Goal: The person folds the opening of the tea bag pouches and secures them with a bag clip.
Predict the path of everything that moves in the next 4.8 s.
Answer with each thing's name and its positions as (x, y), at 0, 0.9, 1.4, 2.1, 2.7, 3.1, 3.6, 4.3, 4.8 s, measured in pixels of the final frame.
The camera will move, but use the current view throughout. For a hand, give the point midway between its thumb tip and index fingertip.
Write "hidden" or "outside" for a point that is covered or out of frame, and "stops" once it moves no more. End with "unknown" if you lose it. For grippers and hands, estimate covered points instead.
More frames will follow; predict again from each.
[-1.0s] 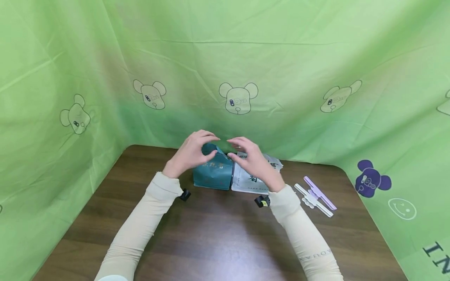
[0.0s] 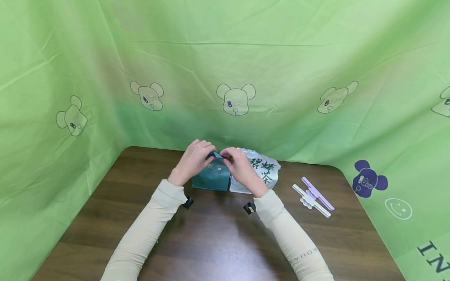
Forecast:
teal tea pouch: (211, 171) (212, 187) stops
left hand: (229, 156) (230, 168) (236, 170) (239, 174) stops
right hand: (233, 158) (234, 170) (237, 173) (240, 177) (238, 179) (238, 177) (239, 178) stops

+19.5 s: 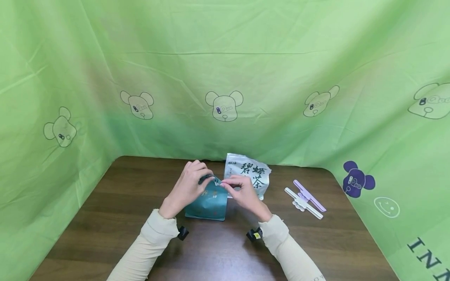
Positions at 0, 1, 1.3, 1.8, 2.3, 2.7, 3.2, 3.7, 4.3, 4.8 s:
right hand: (233, 185) (227, 181) (225, 180) (225, 180) (225, 179) (226, 179) (248, 190) (292, 192) (308, 205) (310, 204)

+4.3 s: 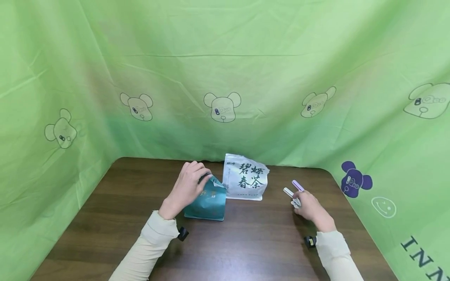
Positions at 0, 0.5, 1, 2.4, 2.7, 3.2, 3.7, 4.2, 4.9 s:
white bag clip: (297, 201) (297, 201) (296, 201) (291, 202) (281, 205) (256, 202) (239, 190) (230, 188) (228, 190)
right hand: (307, 205) (308, 203) (308, 204) (299, 203) (290, 207) (264, 199) (252, 186) (247, 185) (243, 187)

